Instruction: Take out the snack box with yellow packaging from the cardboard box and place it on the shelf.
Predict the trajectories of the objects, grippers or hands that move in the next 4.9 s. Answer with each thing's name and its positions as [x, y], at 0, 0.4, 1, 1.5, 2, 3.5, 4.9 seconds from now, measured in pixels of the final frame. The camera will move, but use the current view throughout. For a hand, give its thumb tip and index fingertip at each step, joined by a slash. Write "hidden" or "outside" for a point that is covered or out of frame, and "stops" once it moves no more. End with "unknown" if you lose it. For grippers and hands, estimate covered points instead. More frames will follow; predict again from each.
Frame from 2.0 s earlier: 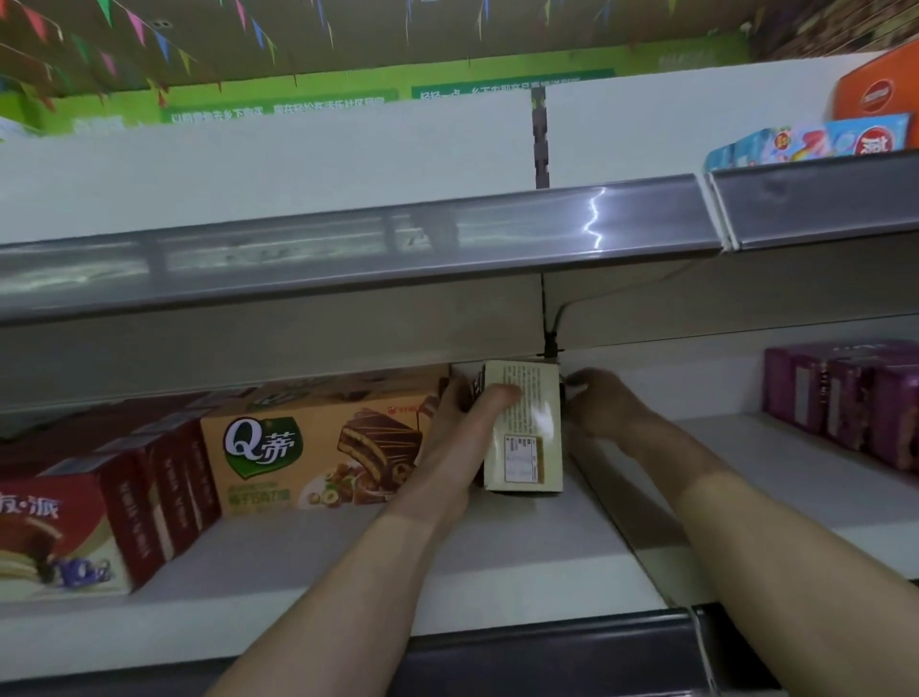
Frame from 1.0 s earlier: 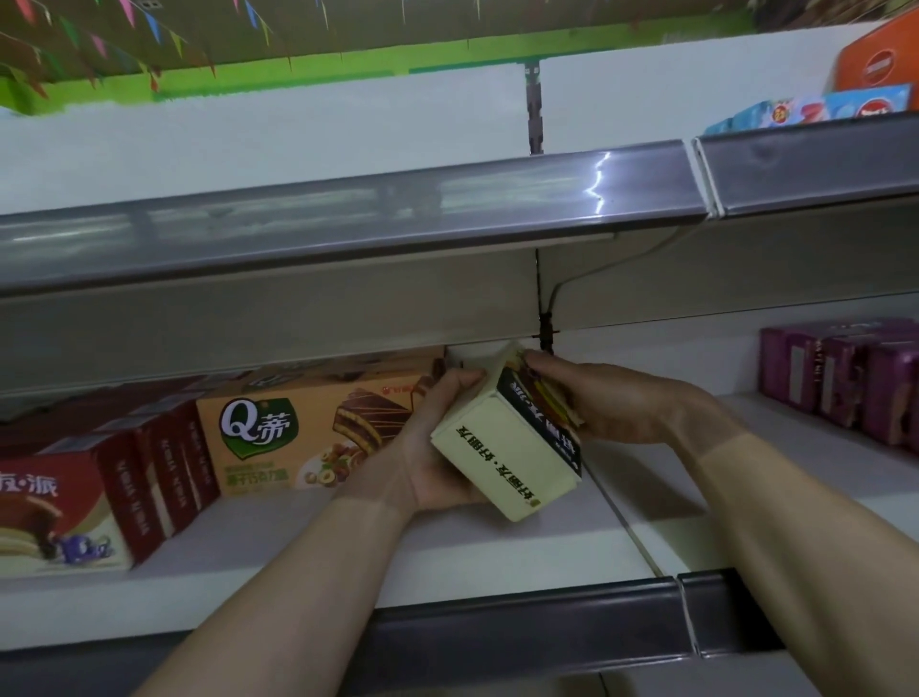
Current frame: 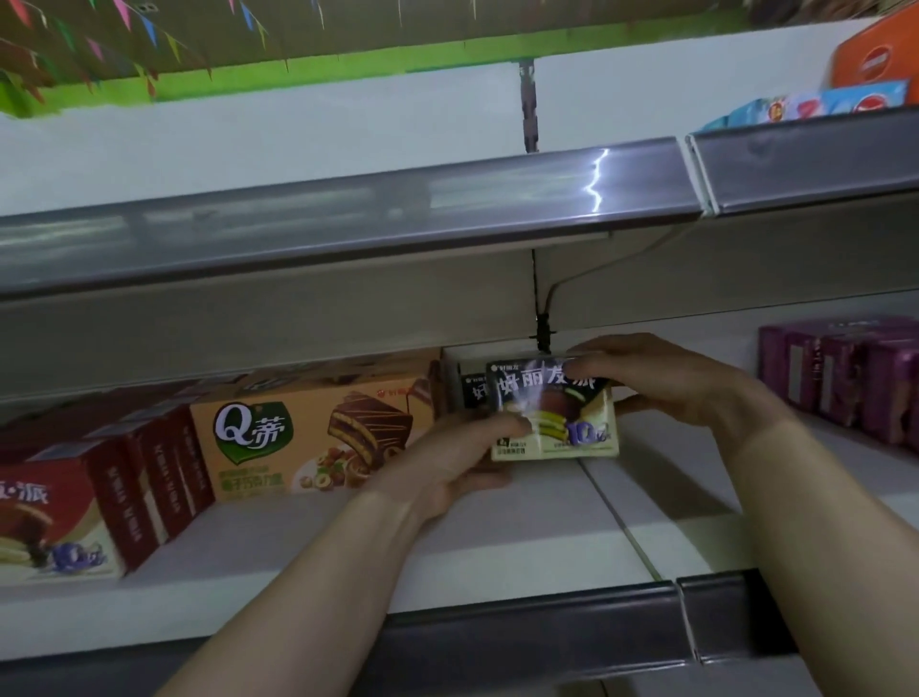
dark green and cream pie box: [553, 408] [533, 423] [530, 421] [528, 420] [517, 423] hidden hidden
left hand: [527, 431]/[526, 423] [515, 444]/[495, 400] [509, 443]/[488, 365] [510, 431]/[486, 389] [494, 431]/[482, 363] unknown
right hand: [563, 370]/[558, 366] [565, 440]/[556, 390] [541, 437]/[528, 349] [519, 415]/[491, 372] [510, 421]/[496, 361] unknown

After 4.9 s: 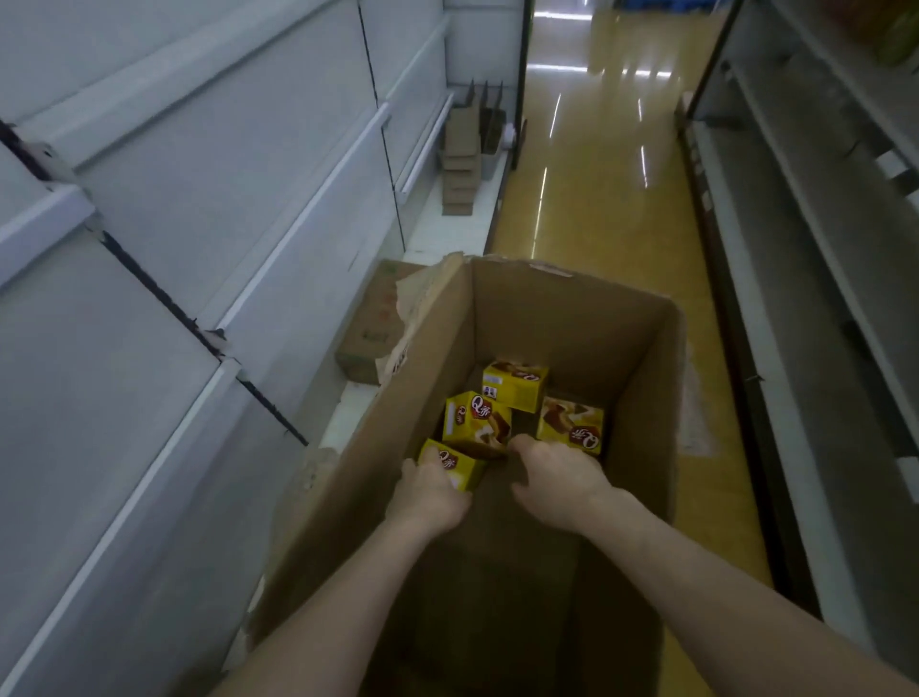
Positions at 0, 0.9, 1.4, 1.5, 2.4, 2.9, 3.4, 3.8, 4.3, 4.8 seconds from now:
yellow snack box: [451, 464] [447, 469] [470, 446] [492, 430] hidden hidden hidden hidden hidden hidden
yellow snack box: [477, 423] [460, 419] [524, 414] [549, 396] hidden hidden hidden hidden hidden hidden
left hand: [478, 492]/[437, 452] [469, 442]/[451, 464] [484, 432]/[466, 436] [502, 416]/[489, 418] unknown
right hand: [511, 478]/[508, 444] [463, 442]/[467, 380] [515, 418]/[536, 363] [540, 399]/[560, 335] unknown

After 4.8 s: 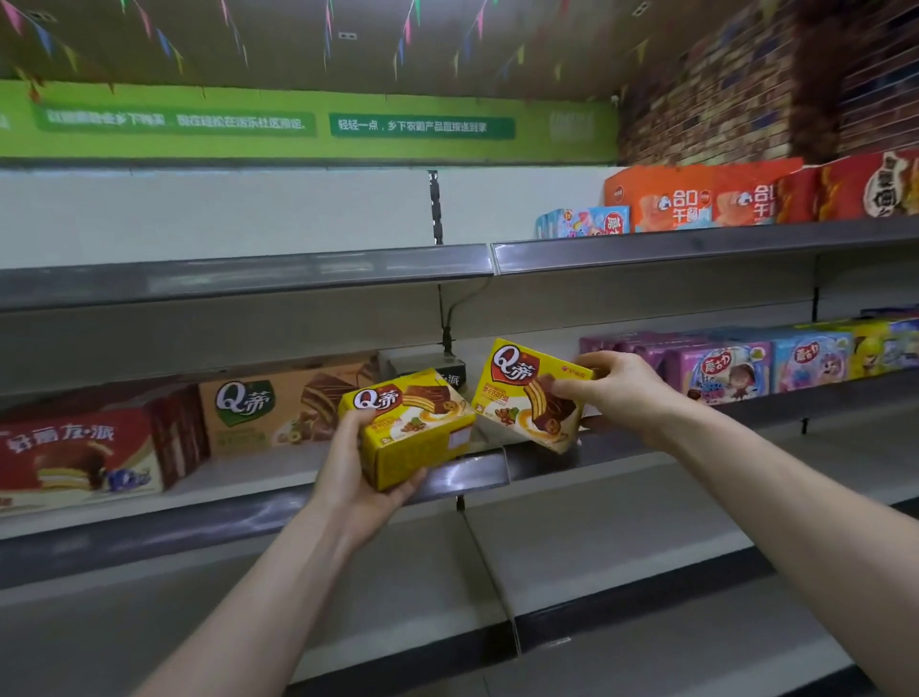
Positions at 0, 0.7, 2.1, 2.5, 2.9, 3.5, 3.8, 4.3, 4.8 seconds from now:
yellow snack box: [408, 425] [499, 390] [535, 362] [542, 367] [528, 380] [513, 378] [511, 376] [520, 373] [541, 369]
yellow snack box: [531, 394] [513, 360] hidden [491, 353] stops
left hand: [387, 408]/[402, 410] [479, 371]/[485, 390] [510, 355]/[512, 369] [521, 374]/[494, 365] [512, 390]/[497, 352] [487, 385]/[474, 349] [490, 386]/[482, 350] [489, 384]/[483, 351] [507, 377]/[499, 353]
right hand: [547, 385]/[572, 359] [524, 358]/[533, 331] [531, 339]/[528, 359] [554, 361]/[546, 352] [541, 381]/[524, 353] [518, 377]/[507, 348] [507, 391]/[499, 354] [509, 395]/[502, 360] [529, 381]/[516, 365]

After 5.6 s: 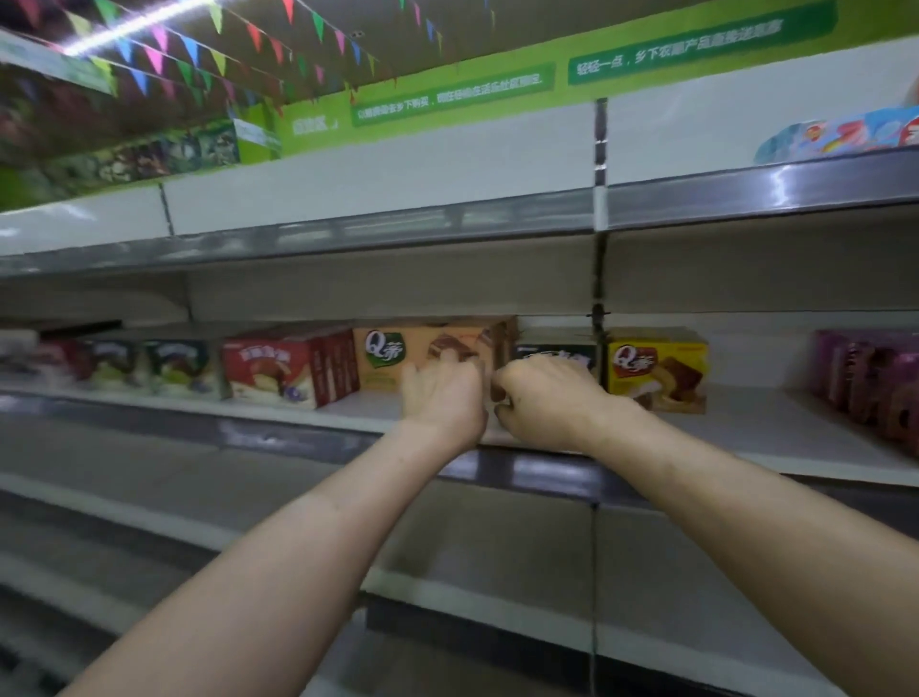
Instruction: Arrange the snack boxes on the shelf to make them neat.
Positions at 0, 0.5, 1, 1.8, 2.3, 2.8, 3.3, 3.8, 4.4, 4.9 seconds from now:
left hand: [477, 395]/[477, 358] [61, 531]/[96, 493] outside outside outside outside outside outside outside outside
right hand: [498, 396]/[496, 390] [103, 537]/[120, 532] outside outside outside outside outside outside outside outside

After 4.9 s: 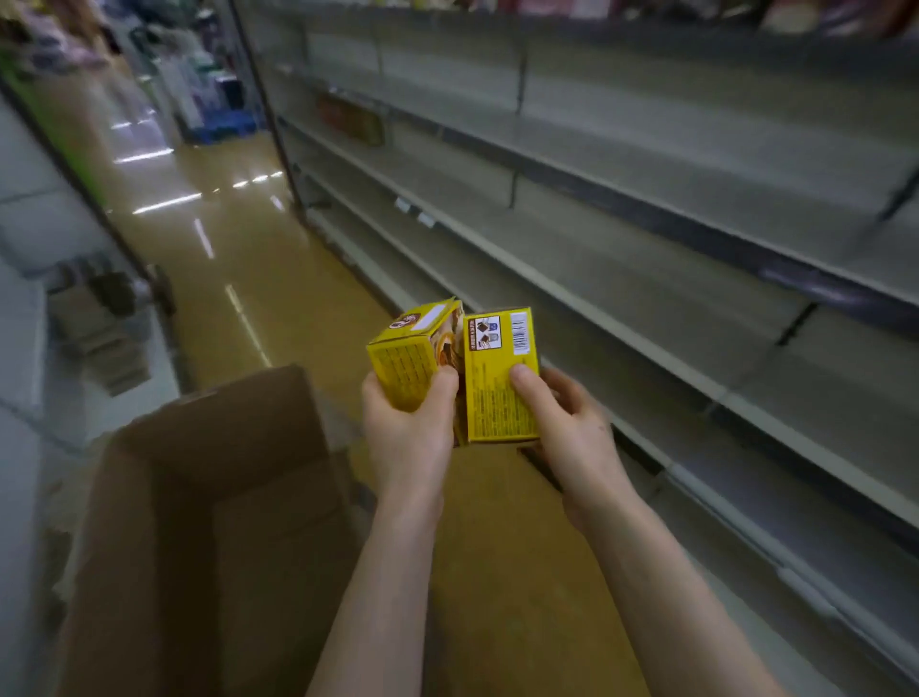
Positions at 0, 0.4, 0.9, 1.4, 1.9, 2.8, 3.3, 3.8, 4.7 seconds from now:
yellow snack box: [421, 359] outside outside hidden hidden hidden hidden hidden hidden
yellow snack box: [501, 375] outside hidden hidden hidden hidden hidden hidden hidden
left hand: [450, 363]/[422, 353] outside unknown
right hand: [511, 366]/[532, 360] outside unknown

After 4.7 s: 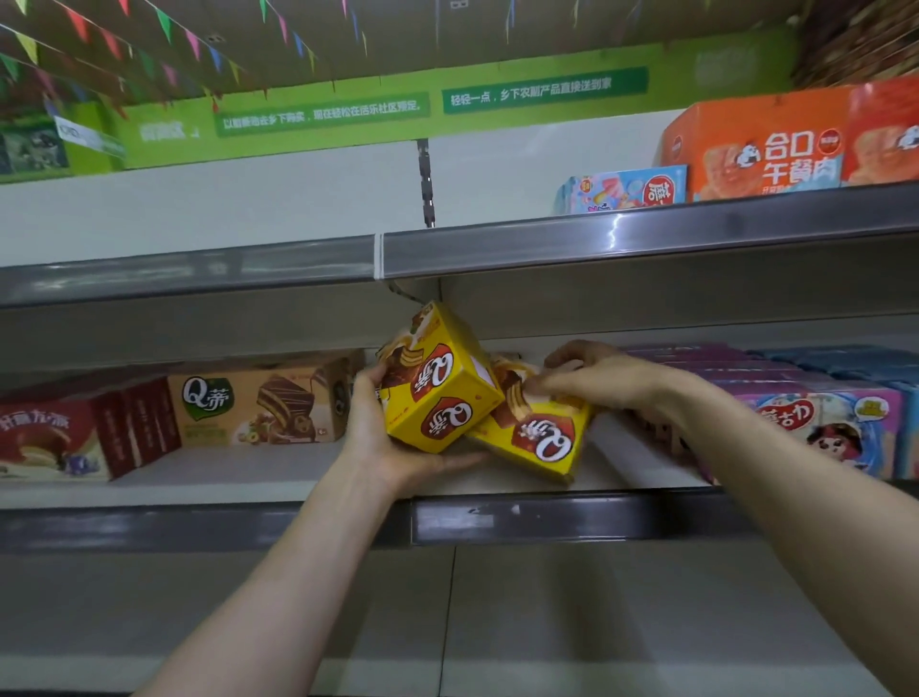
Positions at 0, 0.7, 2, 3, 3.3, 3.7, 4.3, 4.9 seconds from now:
yellow snack box: [435, 379] [392, 375] [434, 394] [517, 376] [520, 378] [466, 357] [449, 425] [473, 437]
yellow snack box: [534, 424] [454, 394] [476, 425] stops
left hand: [398, 358]/[451, 367] [360, 350]/[415, 367] [413, 362]/[436, 386] [475, 365]/[507, 385] [454, 337]/[500, 384] [452, 351]/[462, 365] [462, 393]/[443, 378] [464, 438]/[437, 386]
right hand: [526, 385]/[542, 370] [497, 395]/[503, 371] [503, 339]/[514, 353] [560, 398]/[549, 321] [554, 382]/[553, 361] [511, 341]/[513, 348] [510, 363]/[501, 369] [494, 451]/[504, 395]

